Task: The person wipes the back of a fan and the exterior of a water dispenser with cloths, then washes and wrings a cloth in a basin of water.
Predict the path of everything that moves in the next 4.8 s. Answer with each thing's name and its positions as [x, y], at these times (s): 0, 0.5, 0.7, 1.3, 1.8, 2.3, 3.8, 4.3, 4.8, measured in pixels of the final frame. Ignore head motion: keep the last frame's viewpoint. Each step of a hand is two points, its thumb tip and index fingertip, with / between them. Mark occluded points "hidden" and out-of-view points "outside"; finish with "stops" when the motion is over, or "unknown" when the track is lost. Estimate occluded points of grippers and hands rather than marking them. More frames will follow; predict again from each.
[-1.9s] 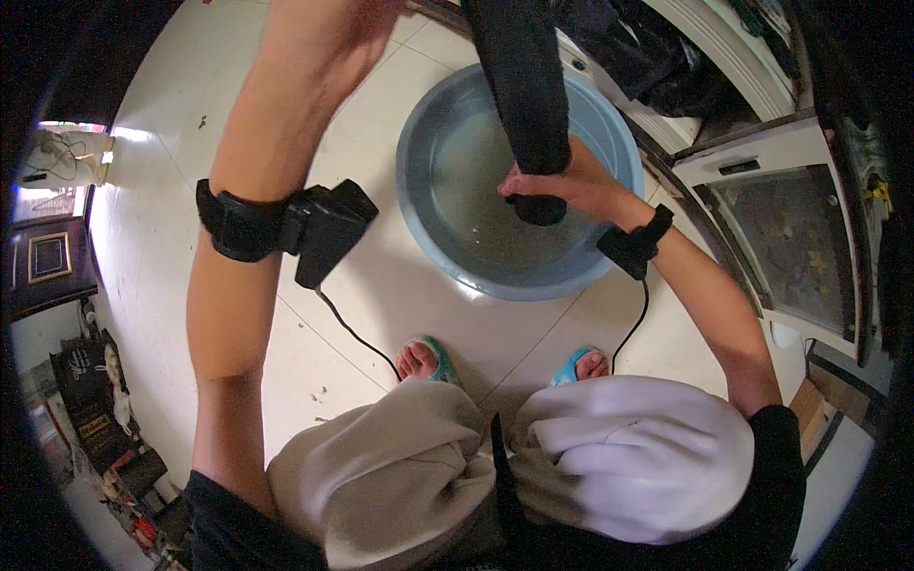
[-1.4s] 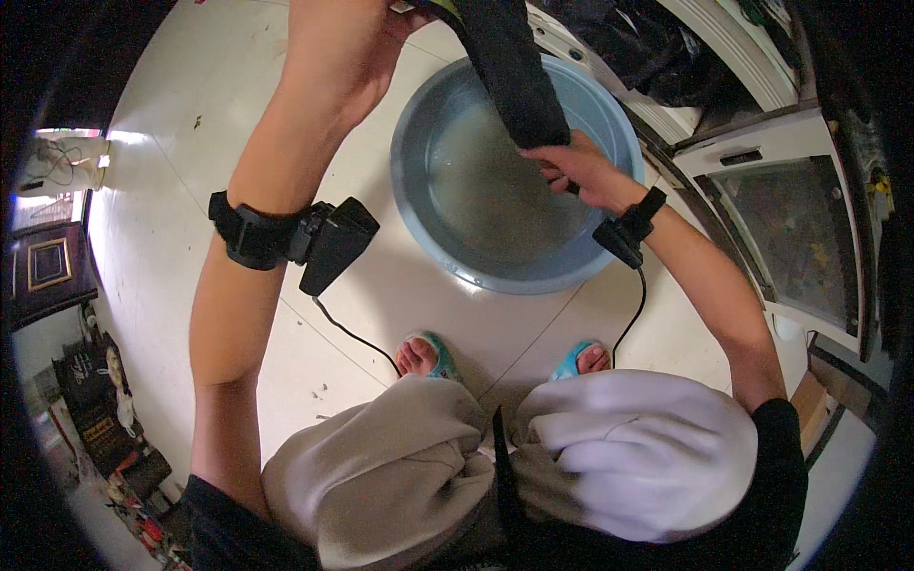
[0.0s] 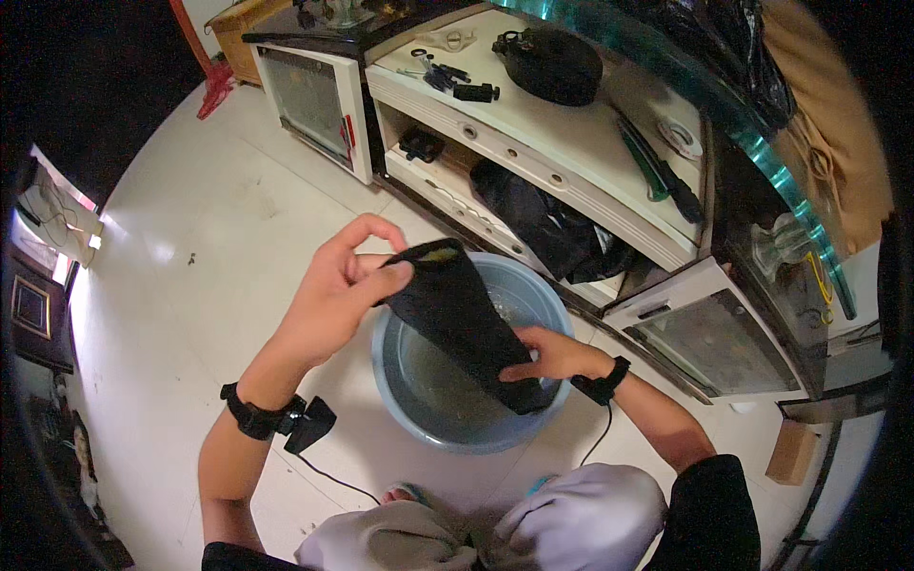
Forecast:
dark grey and green cloth: [460, 321] [481, 305] [489, 271] [603, 225] [631, 239] [641, 291] [533, 345] [618, 372] [536, 365]
left hand: [410, 274]/[405, 253] [365, 255]/[375, 236] [358, 251]/[367, 235] [364, 228]/[394, 190] [571, 178]/[561, 181] [608, 300]/[601, 258] [458, 268]/[498, 293] [569, 341]/[554, 294] [534, 298]/[545, 294]
right hand: [504, 371]/[489, 342] [567, 338]/[570, 334] [576, 286]/[586, 274] [705, 195]/[673, 195] [680, 223]/[649, 210] [660, 258]/[630, 251] [621, 301]/[609, 291] [598, 315]/[597, 294] [591, 300]/[605, 263]

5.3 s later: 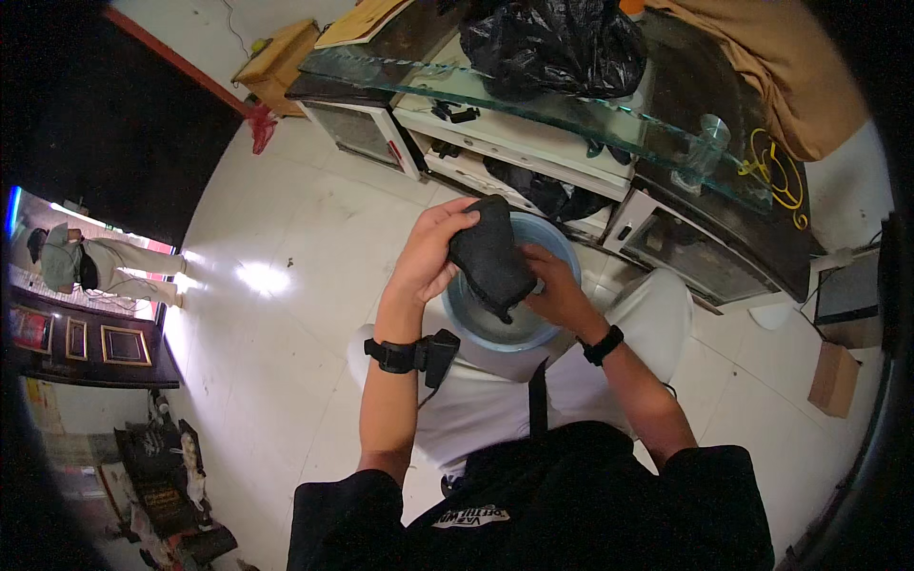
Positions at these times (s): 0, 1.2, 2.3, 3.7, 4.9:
dark grey and green cloth: [493, 257] [494, 236] [538, 211] [524, 256] [462, 243]
left hand: [474, 211]/[490, 206] [452, 195]/[480, 213] [465, 246]/[484, 217] [470, 255]/[489, 253] [397, 215]/[445, 204]
right hand: [526, 278]/[516, 254] [533, 190]/[550, 182] [567, 195]/[559, 184] [577, 181]/[533, 184] [517, 255]/[510, 249]

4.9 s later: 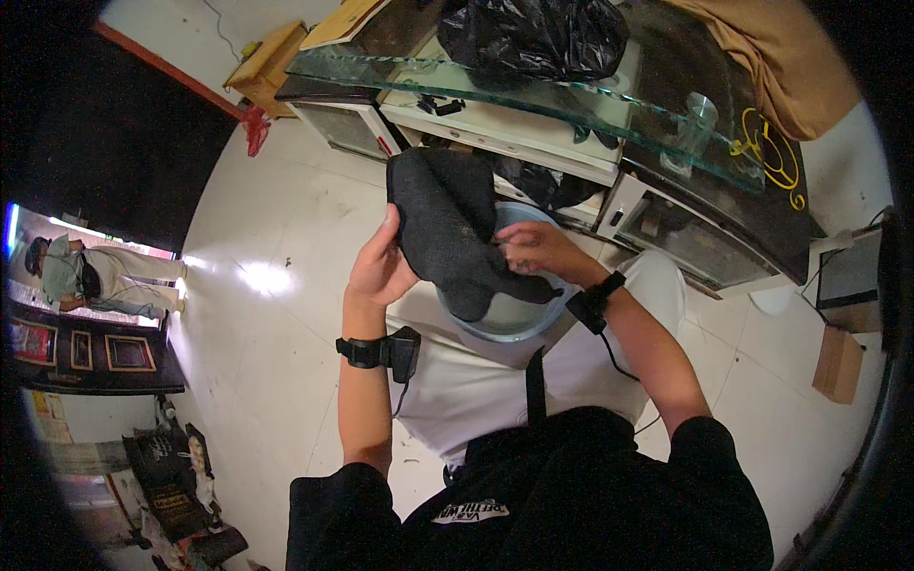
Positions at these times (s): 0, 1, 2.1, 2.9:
dark grey and green cloth: [453, 231] [526, 242] [652, 223] [720, 212]
left hand: [385, 205]/[433, 193] [516, 224]/[524, 210] [460, 178]/[465, 163] [616, 74]/[604, 80]
right hand: [510, 242]/[504, 237] [534, 212]/[507, 216] [697, 205]/[666, 187] [783, 214]/[764, 193]

